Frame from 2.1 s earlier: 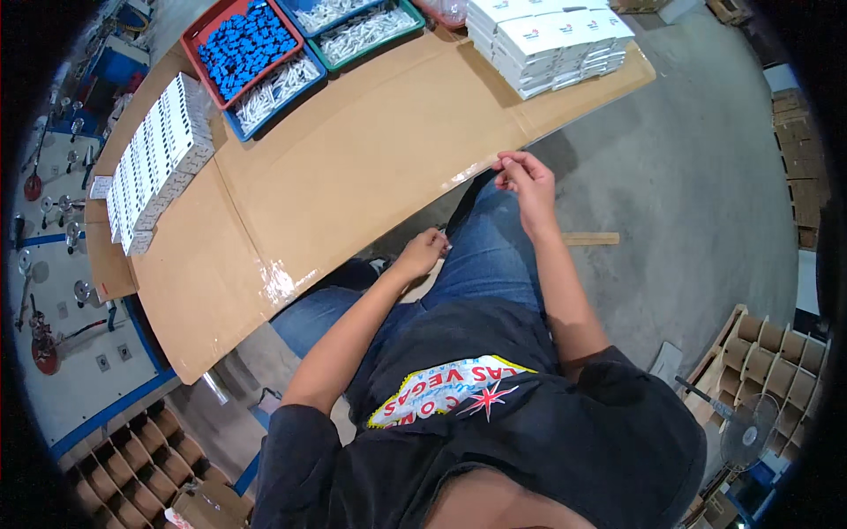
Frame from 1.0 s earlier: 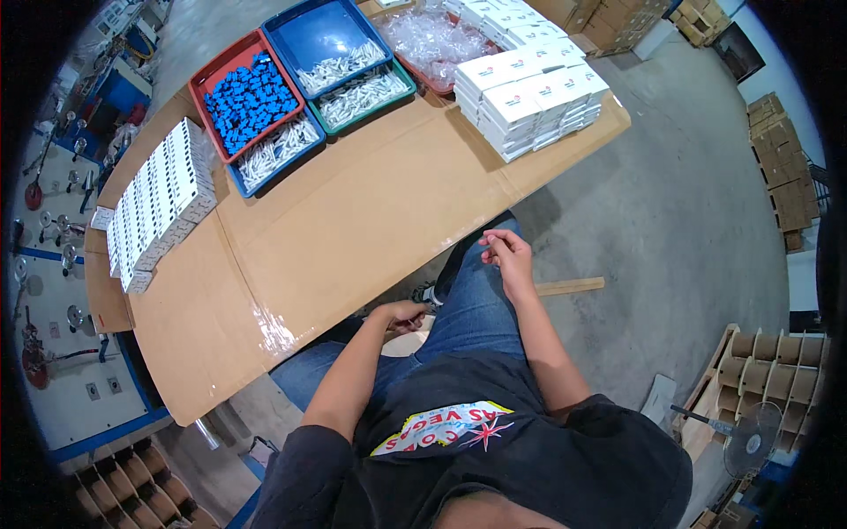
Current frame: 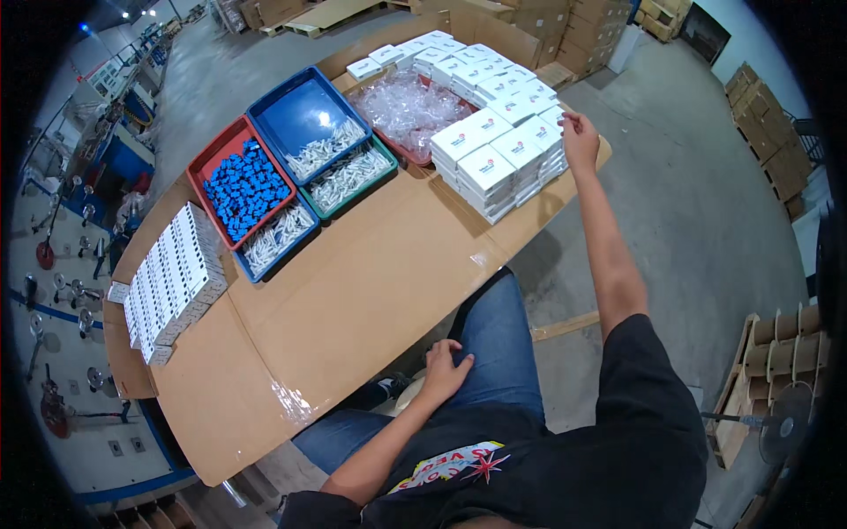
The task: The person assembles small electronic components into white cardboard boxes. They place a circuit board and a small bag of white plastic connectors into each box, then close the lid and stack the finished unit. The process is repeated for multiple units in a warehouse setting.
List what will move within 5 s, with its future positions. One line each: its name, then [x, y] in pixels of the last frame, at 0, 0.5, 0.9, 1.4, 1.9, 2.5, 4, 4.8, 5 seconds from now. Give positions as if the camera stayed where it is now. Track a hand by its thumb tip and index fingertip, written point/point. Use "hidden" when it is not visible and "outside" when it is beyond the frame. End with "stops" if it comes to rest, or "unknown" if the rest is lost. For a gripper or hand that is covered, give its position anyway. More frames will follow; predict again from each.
white square switch base module: hidden hidden hidden hidden [357, 204] [364, 264] [362, 275] [350, 328] [351, 349]
white square cover plate: hidden hidden hidden hidden [364, 200] [369, 258] [368, 275] [355, 326] [356, 346]
left hand: [470, 353]/[459, 350] [464, 345]/[459, 352] [461, 352]/[458, 363] [469, 383]/[450, 378] [425, 482]/[410, 484] unknown
right hand: [565, 119]/[561, 116] [496, 77]/[497, 70] [465, 88]/[479, 72] [429, 74]/[427, 45] [368, 223]/[345, 180] [373, 278]/[358, 245] [366, 295]/[357, 249] [372, 354]/[341, 315] [364, 377]/[338, 329]

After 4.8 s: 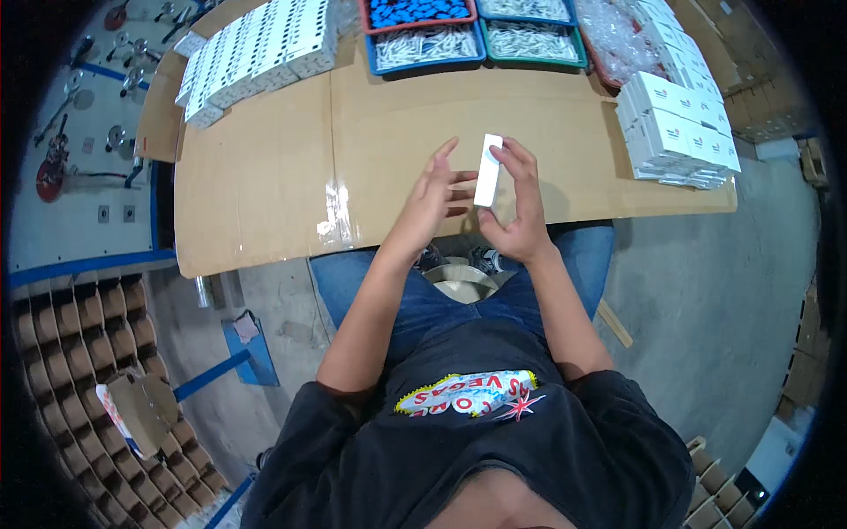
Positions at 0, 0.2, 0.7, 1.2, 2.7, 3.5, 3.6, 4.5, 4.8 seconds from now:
white square switch base module: [487, 171] [470, 192] [461, 187] [464, 195] [456, 185] [448, 189] [446, 185] [456, 202] [455, 203]
white square cover plate: [494, 172] [477, 193] [467, 186] [471, 196] [463, 184] [454, 188] [453, 184] [461, 202] [460, 204]
left hand: [441, 152]/[465, 159] [463, 159]/[492, 171] [455, 162]/[480, 170] [461, 170]/[477, 167] [463, 184]/[449, 164] [456, 204]/[435, 163] [453, 202]/[434, 161] [442, 185]/[476, 191] [442, 190]/[472, 192]
right hand: [486, 211]/[492, 150] [467, 230]/[475, 163] [469, 219]/[470, 159] [483, 220]/[474, 171] [458, 215]/[466, 161] [469, 213]/[460, 174] [467, 211]/[460, 171] [448, 237]/[461, 174] [451, 236]/[460, 175]

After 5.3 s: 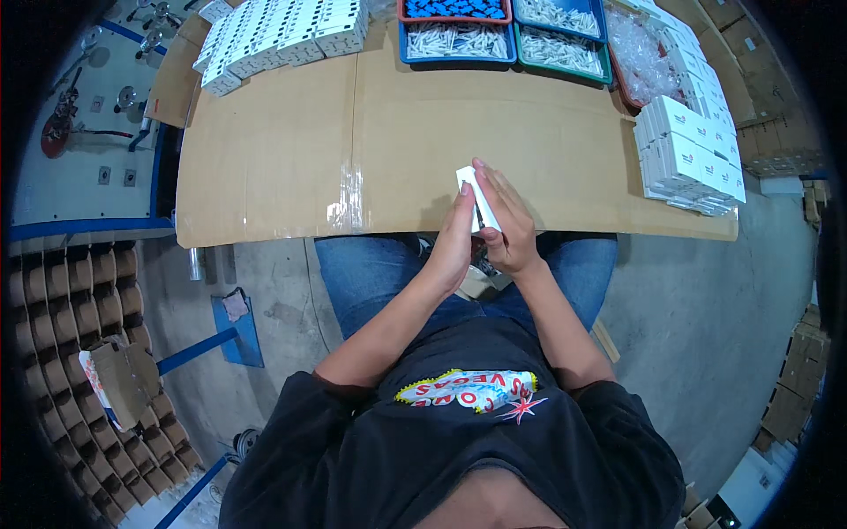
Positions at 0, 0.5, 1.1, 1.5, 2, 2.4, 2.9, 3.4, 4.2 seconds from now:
white square switch base module: [474, 198] [482, 192] [464, 200] [473, 202] [469, 196] [460, 192] [477, 191] [455, 187] [454, 200]
white square cover plate: [483, 200] [489, 193] [479, 198] [481, 199] [480, 195] [467, 190] [483, 190] [462, 187] [462, 195]
left hand: [463, 185]/[491, 191] [483, 218]/[483, 156] [455, 188]/[474, 160] [458, 184]/[478, 188] [472, 189]/[467, 179] [476, 197]/[462, 175] [501, 229]/[459, 158] [458, 202]/[448, 161] [451, 214]/[445, 176]
right hand: [479, 232]/[481, 170] [472, 246]/[498, 179] [460, 238]/[490, 178] [472, 216]/[481, 184] [474, 212]/[479, 183] [480, 207]/[475, 178] [485, 189]/[476, 171] [462, 193]/[460, 178] [463, 205]/[450, 192]

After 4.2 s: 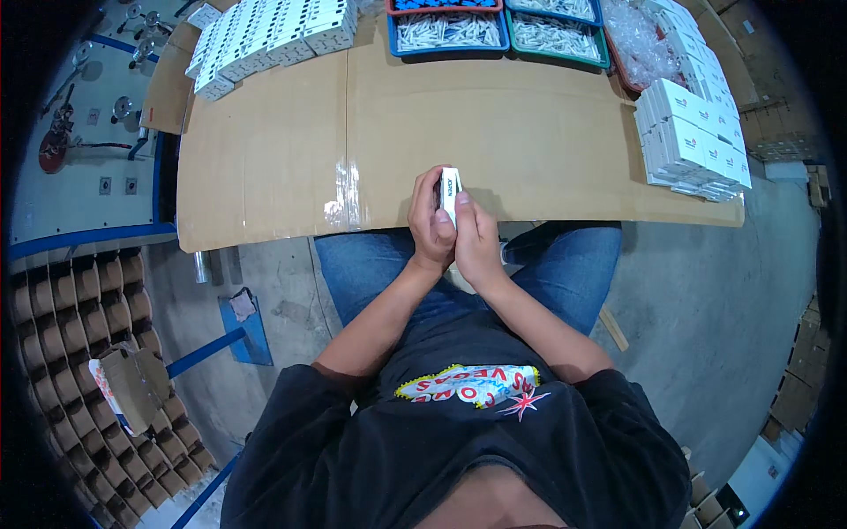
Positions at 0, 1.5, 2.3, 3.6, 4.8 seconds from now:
white square cover plate: [458, 188] [454, 180] [462, 201] [473, 196] [466, 197]
left hand: [446, 208]/[441, 169] [418, 178]/[458, 170] [423, 180]/[472, 180] [470, 192]/[463, 174] [458, 218]/[449, 172]
right hand: [460, 198]/[446, 185] [460, 222]/[461, 178] [451, 230]/[457, 179] [501, 180]/[486, 163] [469, 199]/[444, 202]

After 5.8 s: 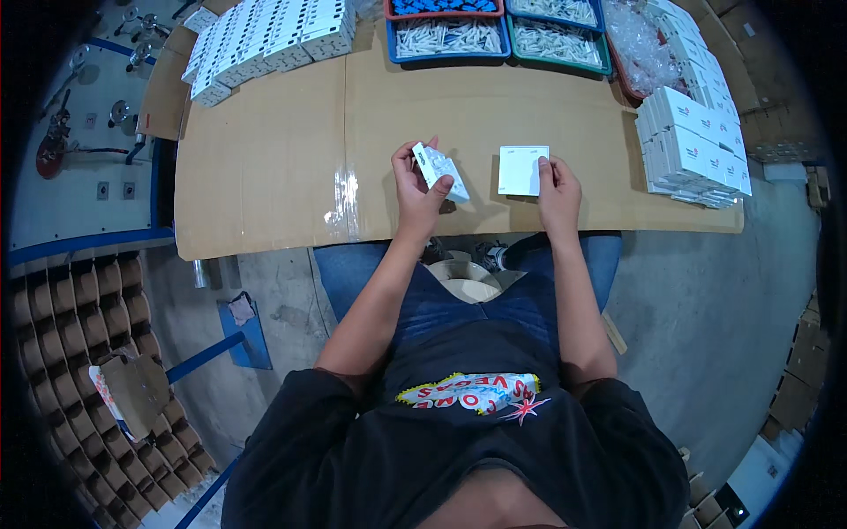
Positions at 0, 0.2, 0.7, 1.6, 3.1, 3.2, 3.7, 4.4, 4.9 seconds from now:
white square switch base module: [441, 172] [437, 169] [449, 151] [450, 140] stops
white square cover plate: [523, 171] [524, 163] [527, 154] [530, 146] stops
small clear plastic bag: hidden hidden hidden hidden [655, 24] [664, 24] [598, 89] [491, 149] [492, 141]
left hand: [449, 172]/[417, 142] [455, 182]/[411, 141] [444, 178]/[423, 130] [449, 175]/[421, 130] [452, 191]/[417, 145] [453, 189]/[419, 143] [480, 157]/[475, 139] [460, 131]/[473, 137] [490, 150]/[486, 147]
right hand: [541, 160]/[535, 159] [543, 155]/[545, 148] [524, 174]/[538, 154] [533, 170]/[548, 151] [661, 21]/[664, 24] [669, 21]/[671, 24] [605, 88]/[595, 74] [512, 167]/[505, 173] [513, 156]/[510, 160]

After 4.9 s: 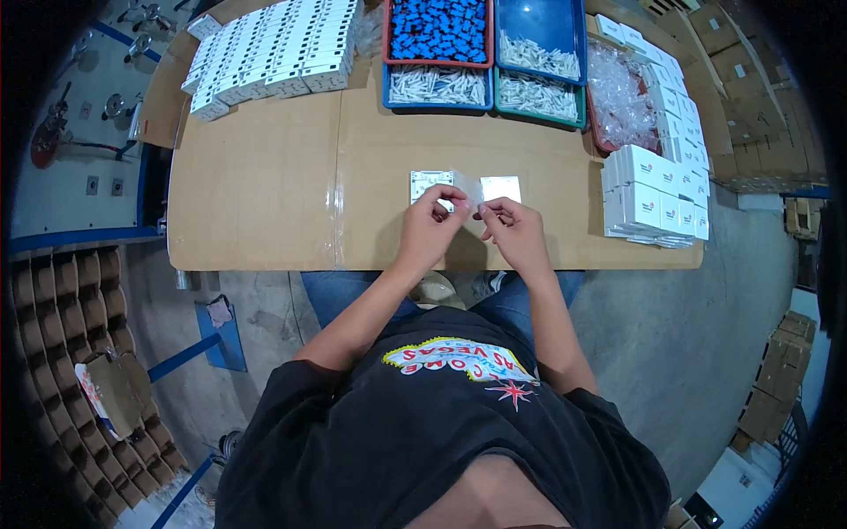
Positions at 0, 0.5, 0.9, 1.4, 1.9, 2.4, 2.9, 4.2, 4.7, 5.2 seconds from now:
small clear plastic bag: [466, 194] [467, 195] [455, 196] [474, 196] [467, 203] [452, 187] [457, 190] [439, 209] [392, 197] [398, 201]
left hand: [463, 203]/[460, 198] [457, 206]/[456, 207] [460, 207]/[459, 207] [475, 215]/[470, 211] [456, 189]/[468, 188] [443, 177]/[456, 172] [445, 182]/[457, 169] [447, 218]/[445, 190] [404, 197]/[391, 176] [411, 201]/[397, 180]
right hand: [483, 209]/[480, 210] [472, 212]/[472, 201] [466, 213]/[465, 193] [488, 197]/[488, 188] [478, 206]/[479, 189] [475, 201]/[482, 192] [474, 207]/[466, 199] [450, 203]/[452, 204] [478, 104]/[473, 101] [479, 97]/[469, 92]

